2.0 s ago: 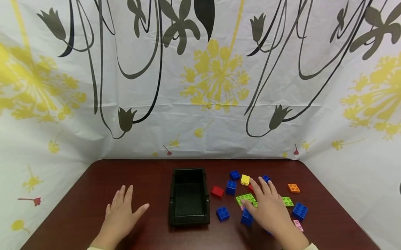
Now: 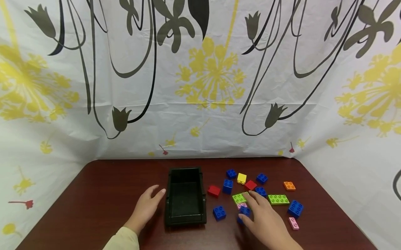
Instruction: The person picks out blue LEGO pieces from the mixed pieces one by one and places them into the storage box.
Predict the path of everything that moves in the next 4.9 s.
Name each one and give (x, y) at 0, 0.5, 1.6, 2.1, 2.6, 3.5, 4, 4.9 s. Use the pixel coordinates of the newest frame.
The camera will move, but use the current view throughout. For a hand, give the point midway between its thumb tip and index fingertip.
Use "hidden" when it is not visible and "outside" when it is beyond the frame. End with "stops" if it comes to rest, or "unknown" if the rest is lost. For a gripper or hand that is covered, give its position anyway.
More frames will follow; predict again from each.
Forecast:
tall blue LEGO brick: (244, 215) (244, 215) (244, 215) (244, 215) (241, 213) (241, 213) (239, 210) (220, 200)
right hand: (243, 206) (245, 209) (242, 209) (239, 212) (240, 213) (242, 213) (240, 209) (219, 199)

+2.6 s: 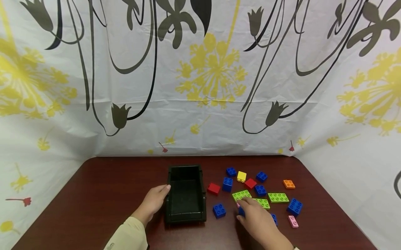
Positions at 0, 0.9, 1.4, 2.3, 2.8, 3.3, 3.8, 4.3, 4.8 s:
tall blue LEGO brick: (242, 212) (242, 212) (240, 208) (221, 198) (207, 197) (194, 201) (185, 202) (181, 203) (178, 205)
right hand: (240, 212) (243, 212) (240, 208) (220, 198) (208, 196) (195, 201) (184, 202) (180, 202) (177, 204)

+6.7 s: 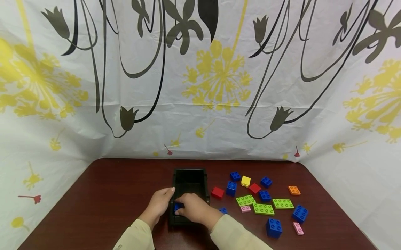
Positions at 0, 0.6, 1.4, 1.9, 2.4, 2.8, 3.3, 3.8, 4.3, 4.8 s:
right hand: (178, 209) (177, 211) (178, 208) (179, 202) (182, 196) (190, 194) (208, 193) (219, 198) (223, 207) (223, 214)

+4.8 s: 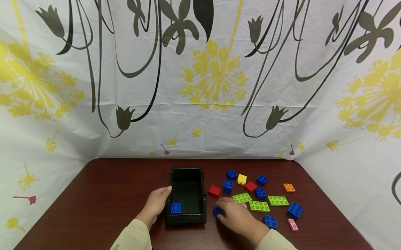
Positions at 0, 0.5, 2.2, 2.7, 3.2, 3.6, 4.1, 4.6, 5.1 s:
short blue LEGO brick: (218, 212) (218, 212) (220, 209) (221, 200) (216, 192) (205, 193) (196, 196) (190, 201) (187, 204)
right hand: (220, 212) (221, 214) (221, 210) (223, 202) (218, 194) (208, 194) (197, 197) (191, 203) (189, 205)

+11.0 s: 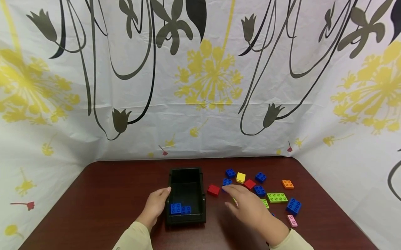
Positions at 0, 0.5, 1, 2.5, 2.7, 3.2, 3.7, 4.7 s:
tall blue LEGO brick: (268, 222) (268, 222) (268, 222) (267, 219) (268, 219) (268, 219) (262, 215) (224, 193)
right hand: (226, 197) (242, 199) (252, 203) (264, 219) (265, 220) (265, 221) (260, 216) (224, 194)

